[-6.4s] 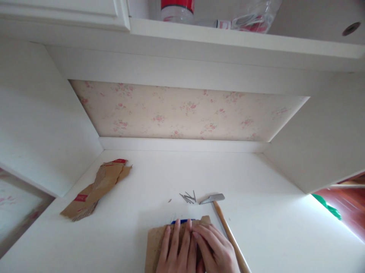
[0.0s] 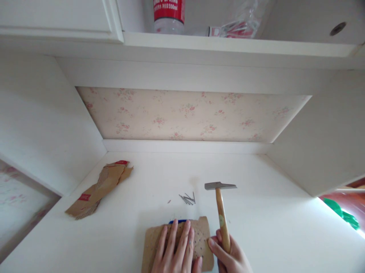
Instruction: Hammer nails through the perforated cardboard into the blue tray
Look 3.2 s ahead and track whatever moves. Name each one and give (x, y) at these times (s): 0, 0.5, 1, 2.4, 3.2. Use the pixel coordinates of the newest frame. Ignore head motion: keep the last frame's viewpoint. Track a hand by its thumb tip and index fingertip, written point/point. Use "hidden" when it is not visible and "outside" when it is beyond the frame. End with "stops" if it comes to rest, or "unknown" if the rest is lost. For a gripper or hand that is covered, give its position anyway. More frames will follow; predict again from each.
steel nail: hidden hidden (178, 219) (180, 235) (183, 235)
right hand: (210, 234)/(215, 241) (214, 234)/(218, 238) (213, 236)/(220, 243) (216, 234)/(222, 240) (216, 233)/(221, 238)

